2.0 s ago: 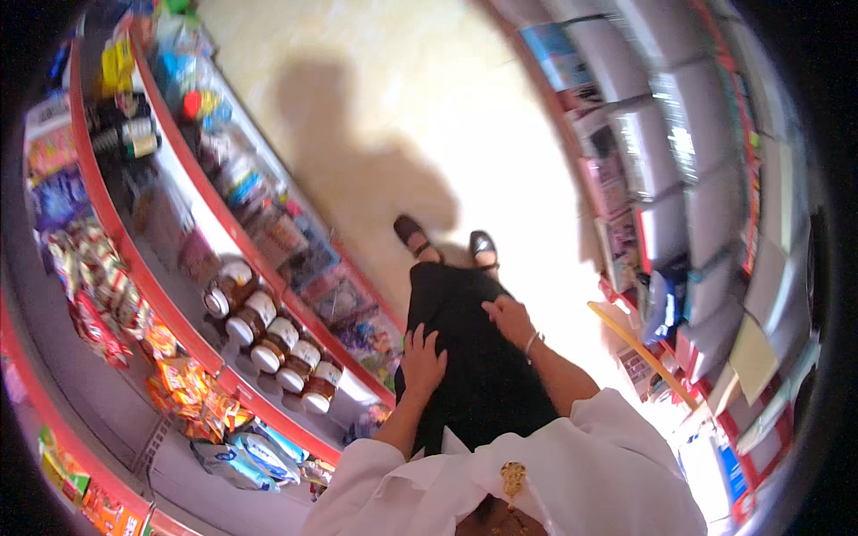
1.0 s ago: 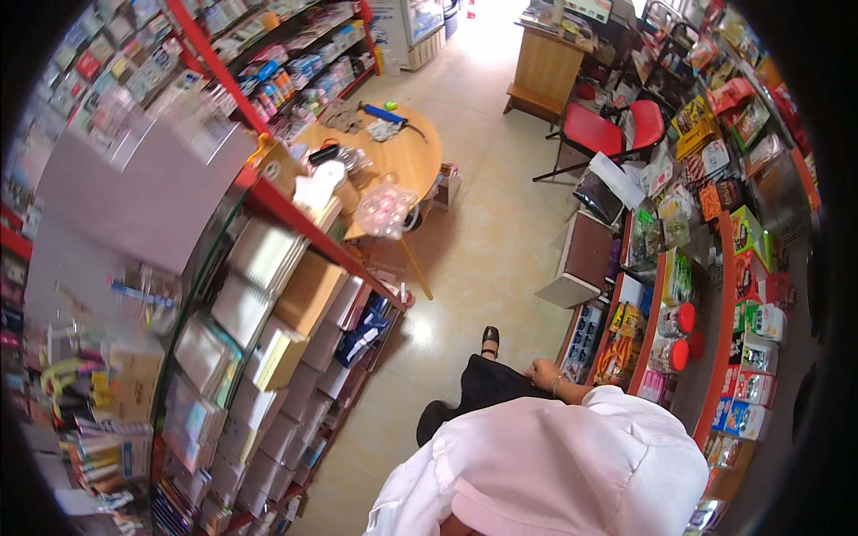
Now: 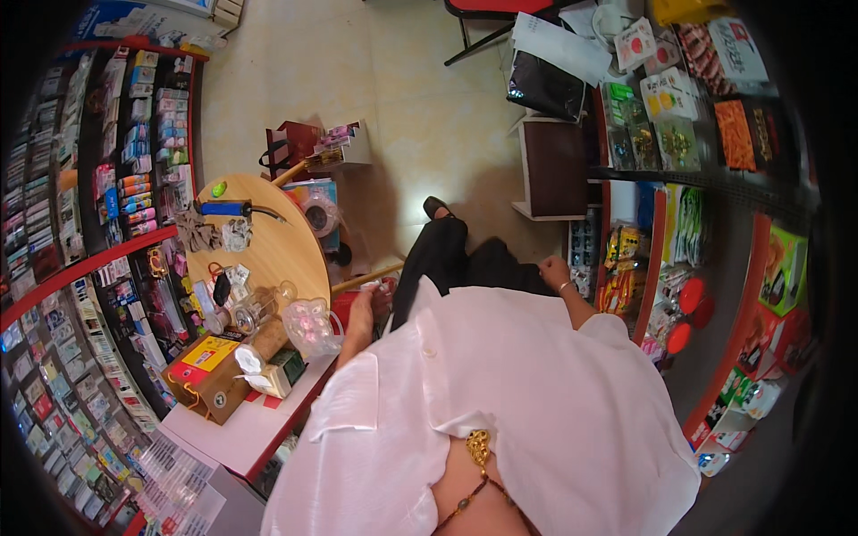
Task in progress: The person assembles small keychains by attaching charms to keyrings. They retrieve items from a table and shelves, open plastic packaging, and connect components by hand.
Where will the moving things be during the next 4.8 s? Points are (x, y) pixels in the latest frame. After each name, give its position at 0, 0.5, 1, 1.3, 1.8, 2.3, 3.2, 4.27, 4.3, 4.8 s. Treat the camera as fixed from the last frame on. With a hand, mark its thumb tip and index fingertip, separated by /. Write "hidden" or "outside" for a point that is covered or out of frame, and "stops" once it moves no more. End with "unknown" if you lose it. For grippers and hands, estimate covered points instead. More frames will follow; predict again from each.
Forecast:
left hand: (372, 293)/(382, 285) (357, 287)/(364, 276) (382, 255)/(388, 251) (392, 237)/(397, 235) (321, 157)/(331, 157) (348, 144)/(355, 147) (246, 137)/(250, 140) (254, 71)/(268, 71) (254, 72)/(267, 71) (231, 98)/(244, 95)
right hand: (538, 264)/(540, 268) (521, 185)/(517, 189) (523, 100)/(524, 99) (472, 49)/(487, 58) (403, 3)/(399, 8) outside/(321, 5) (222, 43)/(224, 47) (178, 99)/(180, 102) (179, 101)/(180, 103) (175, 109)/(180, 104)

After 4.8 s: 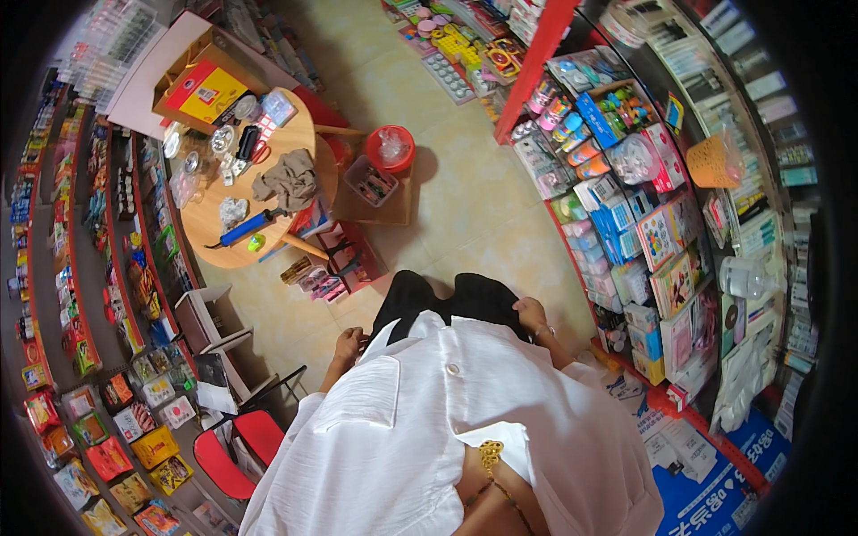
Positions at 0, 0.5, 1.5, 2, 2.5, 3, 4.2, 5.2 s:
red plastic bucket: (390, 147) (390, 147) (390, 147) (392, 149) (406, 154) (367, 194) (350, 204) (350, 204)
clear plastic tub of pens: (371, 181) (371, 181) (371, 181) (371, 181) (371, 189) (403, 183) (403, 183) (427, 208)
brown cardboard box: (382, 200) (382, 200) (382, 200) (382, 200) (382, 200) (382, 200) (382, 200) (433, 194)
left hand: (360, 326)/(363, 328) (338, 322)/(342, 320) (403, 266)/(401, 267) (373, 213)/(372, 220) (353, 209)/(353, 214) (402, 217)/(399, 222) (399, 210)/(399, 210) (408, 229)/(411, 228)
right hand: (515, 300)/(517, 306) (499, 286)/(494, 286) (441, 201)/(445, 201) (407, 160)/(411, 157) (430, 158)/(428, 155) (393, 196)/(390, 192) (444, 171)/(448, 164) (470, 215)/(475, 206)

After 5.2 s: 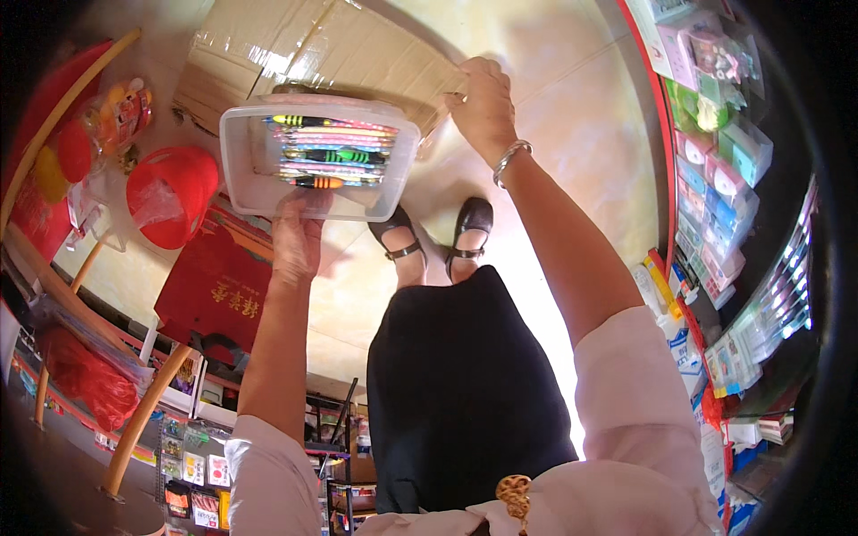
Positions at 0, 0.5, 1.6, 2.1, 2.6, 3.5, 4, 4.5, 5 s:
clear plastic tub of pens: (319, 158) (374, 192) (341, 249) (347, 257) (392, 195) (512, 101) (616, 23) stops
brown cardboard box: (328, 70) (359, 85) (361, 87) (497, 121) (616, 193) stops
left hand: (301, 200)/(310, 185) (347, 214)/(350, 189) (320, 282)/(322, 265) (316, 286)/(319, 271) (345, 230)/(349, 217) (474, 346)/(464, 310) (491, 340)/(496, 319) (495, 327)/(501, 309) (491, 325)/(495, 307)
right hand: (454, 95)/(467, 68) (448, 122)/(458, 120) (378, 82)/(379, 73) (523, 164)/(532, 154) (617, 234)/(625, 236) (517, 163)/(521, 145) (616, 93)/(612, 88) (583, 51)/(586, 40) (569, 118)/(575, 93)

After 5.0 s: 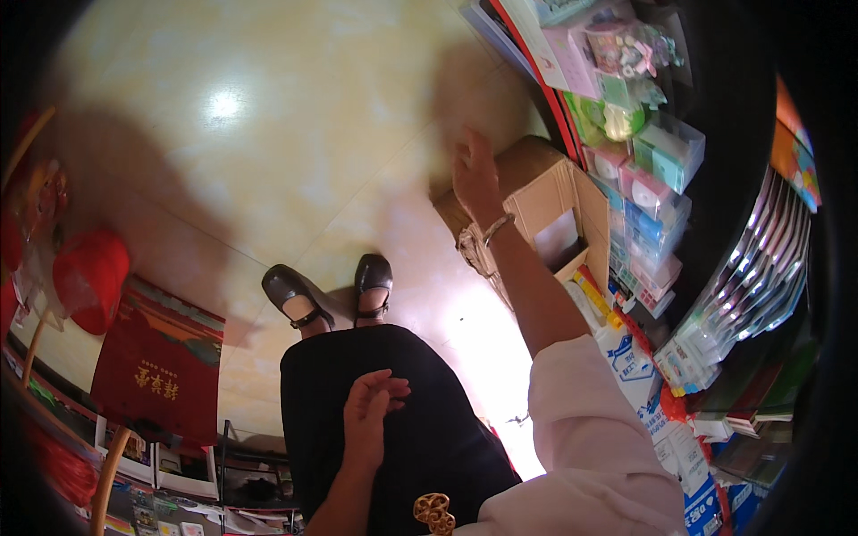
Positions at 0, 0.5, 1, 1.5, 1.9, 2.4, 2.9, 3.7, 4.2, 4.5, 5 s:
left hand: (385, 394)/(389, 375) (355, 402)/(368, 415) (282, 489)/(288, 469) (218, 514)/(221, 485) (172, 438)/(179, 401) (183, 435)/(186, 395) (177, 442)/(179, 406) (252, 493)/(242, 451) (390, 521)/(372, 489) (331, 507)/(321, 479) (297, 486)/(301, 479)
right hand: (458, 155)/(463, 127) (416, 370)/(413, 356) (446, 474)/(441, 474) (432, 520)/(430, 513) (438, 500)/(435, 493) (448, 504)/(444, 497) (462, 488)/(456, 479) (496, 486)/(485, 475) (528, 460)/(520, 456) (510, 446)/(507, 441) (517, 392)/(523, 389)

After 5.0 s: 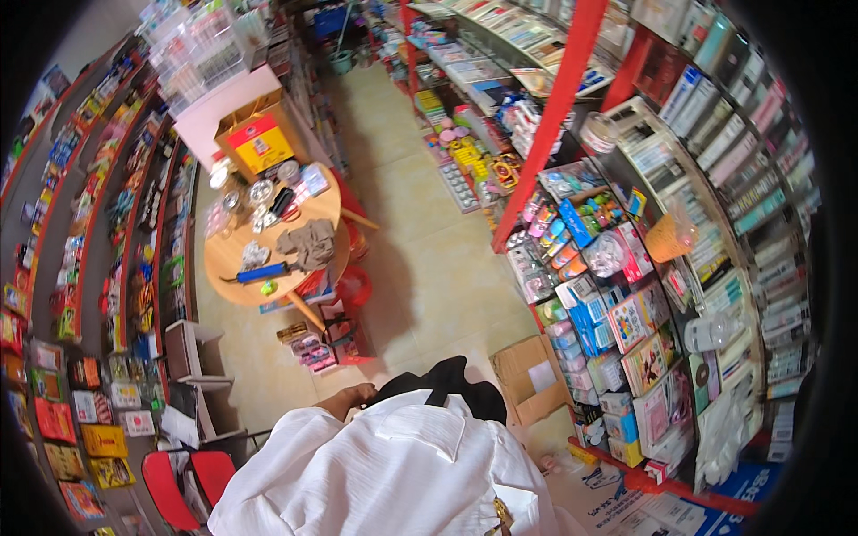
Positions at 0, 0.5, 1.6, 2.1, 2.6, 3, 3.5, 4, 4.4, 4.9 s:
brown cloth rag: (308, 243) (308, 243) (308, 243) (303, 236) (334, 255) (404, 281) (522, 350) (571, 324) (549, 278) (550, 278)
left hand: (355, 408)/(366, 402) (360, 389)/(364, 388) (349, 422)/(354, 422) (310, 386)/(317, 394) (294, 349)/(307, 350) (384, 266)/(408, 281) (516, 325)/(519, 322) (569, 291)/(569, 293) (555, 243)/(559, 257) (568, 262)/(563, 282)
right hand: (499, 443)/(503, 448) (503, 436)/(506, 441) (485, 373)/(482, 366) (318, 256)/(303, 238) (329, 257)/(344, 257) (390, 295)/(395, 289) (527, 365)/(554, 336) (566, 354)/(577, 349) (652, 309)/(664, 301) (663, 243)/(670, 234)

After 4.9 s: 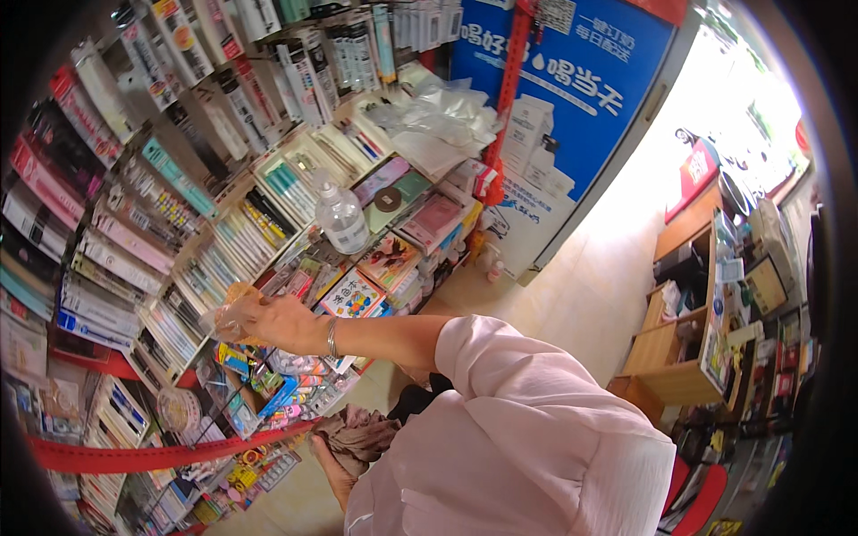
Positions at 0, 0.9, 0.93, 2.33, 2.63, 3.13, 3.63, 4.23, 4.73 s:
brown cloth rag: (357, 437) (376, 414) (377, 416) (377, 438) (396, 420) (400, 413) (408, 407) stops
orange mesh pen cup: (248, 311) (318, 359) (318, 361) (330, 406) (342, 377) (346, 378) (357, 382) (356, 370) (357, 373)
clear plastic bag of charms: (229, 322) (290, 365) (291, 369) (322, 414) (332, 388) (335, 389) (353, 385) (355, 321) (363, 331)
left hand: (332, 424)/(349, 411) (323, 405)/(344, 396) (325, 407)/(344, 398) (341, 438)/(300, 423) (370, 407)/(325, 395) (358, 398)/(336, 382) (365, 399)/(338, 382) (365, 397)/(335, 379) (368, 396)/(332, 377)
right hand: (262, 331)/(249, 325) (348, 365)/(334, 364) (349, 366)/(337, 365) (367, 398)/(350, 402) (378, 382)/(366, 382) (379, 386)/(354, 378) (361, 378)/(347, 378) (371, 283)/(366, 273) (372, 286)/(363, 283)

